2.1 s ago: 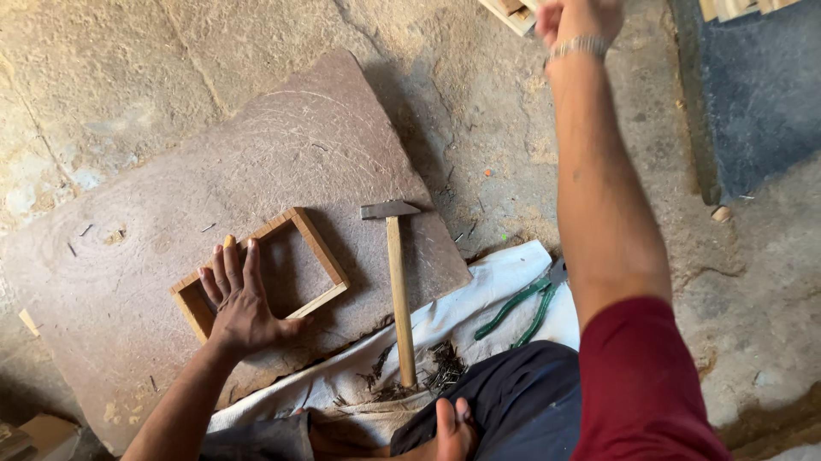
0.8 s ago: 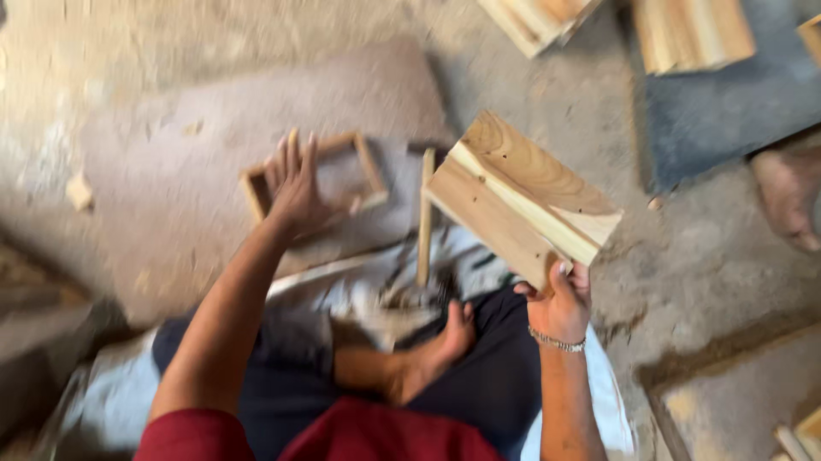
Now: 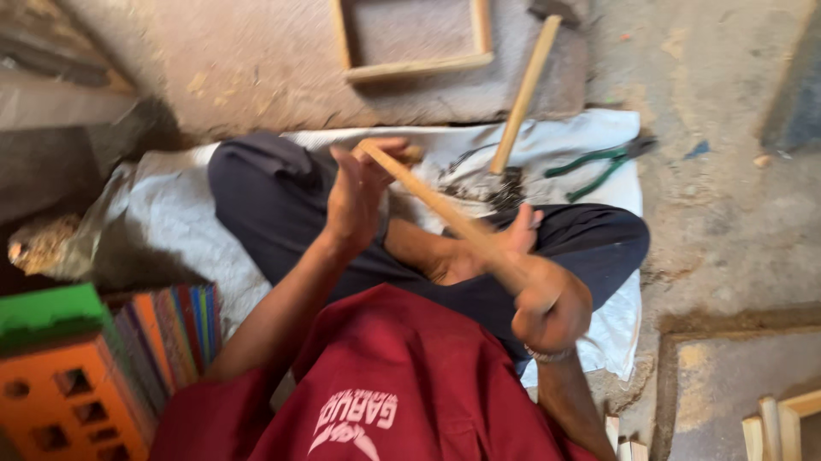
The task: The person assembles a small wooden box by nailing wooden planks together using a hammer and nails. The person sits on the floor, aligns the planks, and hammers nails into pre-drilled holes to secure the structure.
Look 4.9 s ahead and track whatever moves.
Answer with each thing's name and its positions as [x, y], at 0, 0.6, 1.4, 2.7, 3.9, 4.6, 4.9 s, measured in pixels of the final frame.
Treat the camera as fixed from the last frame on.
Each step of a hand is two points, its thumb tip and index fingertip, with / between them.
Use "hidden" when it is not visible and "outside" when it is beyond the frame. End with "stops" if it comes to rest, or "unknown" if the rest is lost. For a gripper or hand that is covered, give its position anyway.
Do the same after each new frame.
striped wooden panel: [449, 215] [411, 212] [477, 176] [404, 14] [399, 28] [391, 36] [391, 38]
rectangular wooden box frame: [413, 23] [413, 23] hidden hidden hidden [484, 17] [486, 20]
left hand: [355, 141]/[401, 142] [325, 116]/[391, 96] [407, 160]/[409, 135] [338, 44]/[321, 23] [329, 47]/[319, 31] [331, 27]/[314, 4] [330, 27]/[310, 5]
right hand: [534, 272]/[529, 255] [448, 304]/[423, 291] [560, 206]/[545, 190] [464, 40]/[504, 1] [444, 98]/[479, 54] stops

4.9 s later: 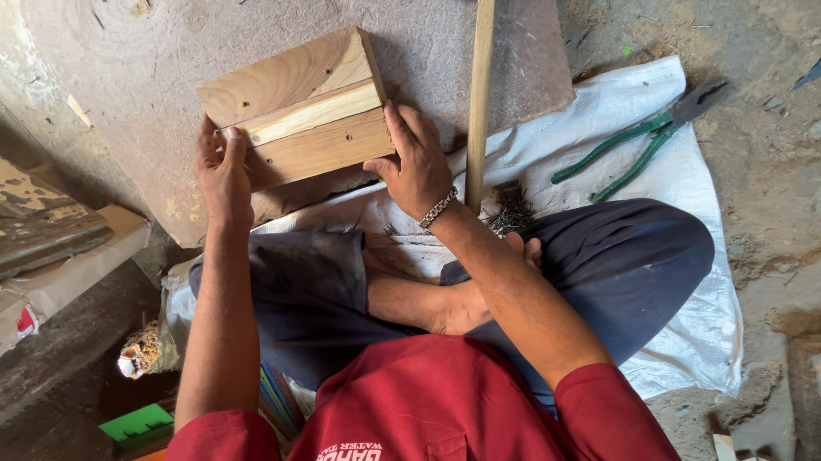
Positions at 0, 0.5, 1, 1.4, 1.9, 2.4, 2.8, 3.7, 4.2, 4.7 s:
striped wooden panel: [296, 110] [299, 111] [294, 113] [292, 112] [291, 121] [287, 117] [289, 120] [284, 102] [282, 117] [184, 172]
rectangular wooden box frame: [372, 67] [371, 68] [358, 94] stops
wooden-handled hammer: [481, 87] [481, 87] [481, 87] [472, 90] [421, 124] [414, 124] [426, 126] [444, 110] [485, 106] [495, 110]
left hand: [233, 131]/[210, 110] [237, 137]/[212, 115] [326, 78]/[273, 27] [326, 74]/[283, 38] [327, 81]/[287, 45] [328, 79]/[286, 44] [326, 78]/[285, 43] [334, 76]/[263, 23] [315, 198]/[278, 73] [297, 175]/[208, 100]
right hand: [365, 167]/[391, 98] [368, 168]/[393, 100] [373, 167]/[395, 105] [446, 168]/[467, 144] [417, 203]/[436, 156] [414, 203]/[429, 163] [417, 202]/[431, 160] [429, 191]/[436, 155] [468, 167]/[471, 151] [476, 171]/[481, 147]

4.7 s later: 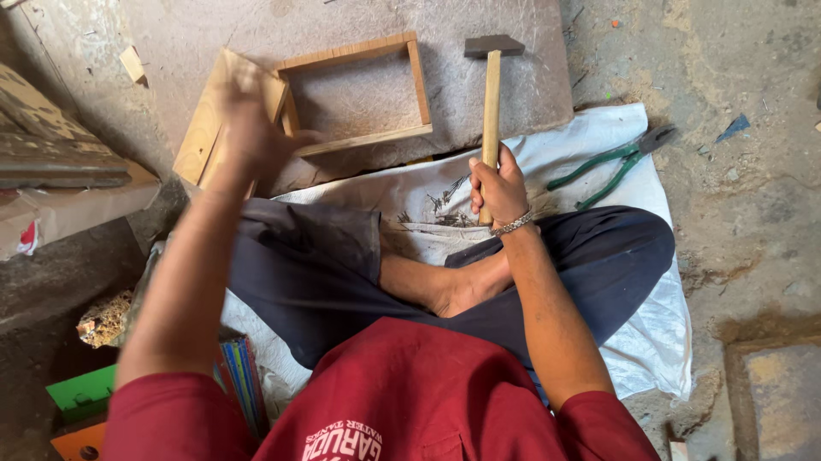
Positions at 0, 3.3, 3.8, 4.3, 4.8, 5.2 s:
rectangular wooden box frame: [353, 93] [367, 5] [372, 75] [368, 75] [366, 73] [378, 61]
wooden-handled hammer: [491, 122] [492, 141] [478, 123] [569, 30] [493, 100] [327, 115]
left hand: [320, 144]/[267, 64] [318, 21]/[316, 12] [314, 108]/[293, 83] [308, 107]/[289, 82] [312, 109]/[300, 84] [325, 104]/[306, 84]
right hand: [472, 162]/[477, 146] [447, 195]/[485, 155] [435, 208]/[466, 163] [475, 201]/[517, 159] [451, 215]/[477, 174] [337, 242]/[328, 198]

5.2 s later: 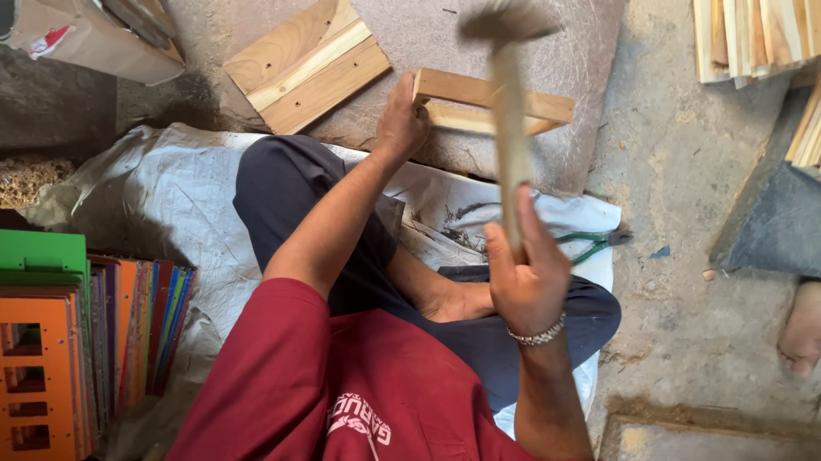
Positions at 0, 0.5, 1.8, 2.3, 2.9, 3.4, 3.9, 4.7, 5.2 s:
rectangular wooden box frame: [488, 102] [490, 106] [480, 111] [473, 110] [459, 97] [463, 102] [459, 94] [457, 101] [461, 52]
wooden-handled hammer: [511, 128] [506, 163] [574, 157] [555, 157] [541, 156] [464, 131] [482, 146] [551, 187] [547, 177]
left hand: [419, 107]/[417, 82] [425, 109]/[418, 85] [467, 79]/[470, 70] [462, 90]/[482, 48] [429, 74]/[414, 47] [428, 77]/[417, 48] [426, 73]/[413, 50] [422, 105]/[419, 129] [331, 127]/[302, 28]
right hand: [494, 234]/[528, 195] [485, 237]/[517, 198] [546, 242]/[585, 195] [537, 241]/[569, 192] [525, 242]/[558, 189] [468, 225]/[488, 169] [481, 231]/[509, 183] [537, 216]/[558, 193] [523, 218]/[541, 202]

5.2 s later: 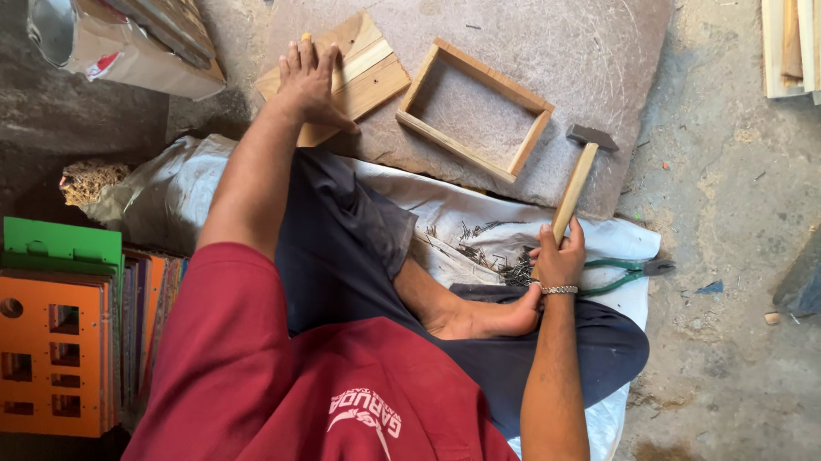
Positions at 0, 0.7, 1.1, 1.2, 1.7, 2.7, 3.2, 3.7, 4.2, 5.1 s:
striped wooden panel: [340, 77] [426, 68] [498, 120] [486, 118] [484, 118] [467, 98] [481, 94] [481, 102] [488, 107] [522, 96]
rectangular wooden box frame: [475, 110] [475, 110] [475, 110] [475, 110] [475, 110] hidden hidden hidden [514, 124] [535, 133]
left hand: [354, 133]/[331, 40] [414, 123]/[421, 27] [457, 154]/[502, 76] [460, 100]/[465, 28] [419, 89]/[410, 95] [404, 82]/[399, 81] [404, 86]/[403, 83] [400, 94]/[394, 93] [417, 69]/[418, 64] [510, 109]/[506, 67]
right hand: [544, 228]/[566, 213] [551, 228]/[572, 216] [552, 211]/[593, 195] [533, 201]/[577, 179] [552, 122]/[546, 126] [507, 148]/[555, 126] [493, 168]/[529, 142] [488, 172]/[529, 147] [491, 174]/[525, 151] [562, 190]/[589, 178]

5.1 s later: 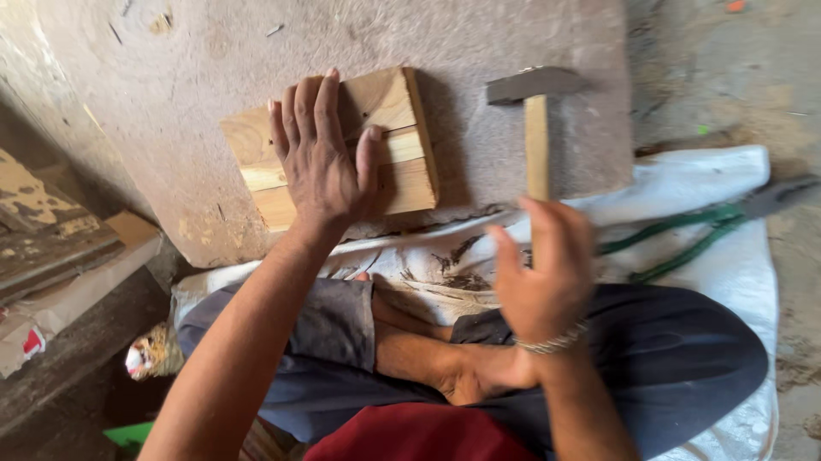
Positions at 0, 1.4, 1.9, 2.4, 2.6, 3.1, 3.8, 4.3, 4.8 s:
striped wooden panel: [331, 149] [327, 131] [315, 152] [319, 187] [304, 194] stops
wooden-handled hammer: [538, 173] [472, 185] [492, 197] [527, 200] [522, 197] [532, 175] [517, 186] [527, 160] [518, 171]
small metal nail: hidden hidden hidden hidden hidden hidden hidden [454, 294] [414, 234]
left hand: [370, 119]/[323, 62] [381, 132]/[333, 76] [376, 131]/[331, 71] [367, 121]/[312, 94] [451, 264]/[455, 239] [474, 294]/[475, 284] [468, 296]/[469, 292] [438, 299]/[444, 292] [400, 240]/[407, 219]
right hand: [493, 224]/[523, 198] [454, 245]/[491, 190] [470, 236]/[510, 180] [515, 246]/[587, 199] [520, 250]/[588, 205] [520, 246]/[574, 206] [500, 251]/[557, 216] [513, 234]/[568, 192] [505, 248]/[563, 199]

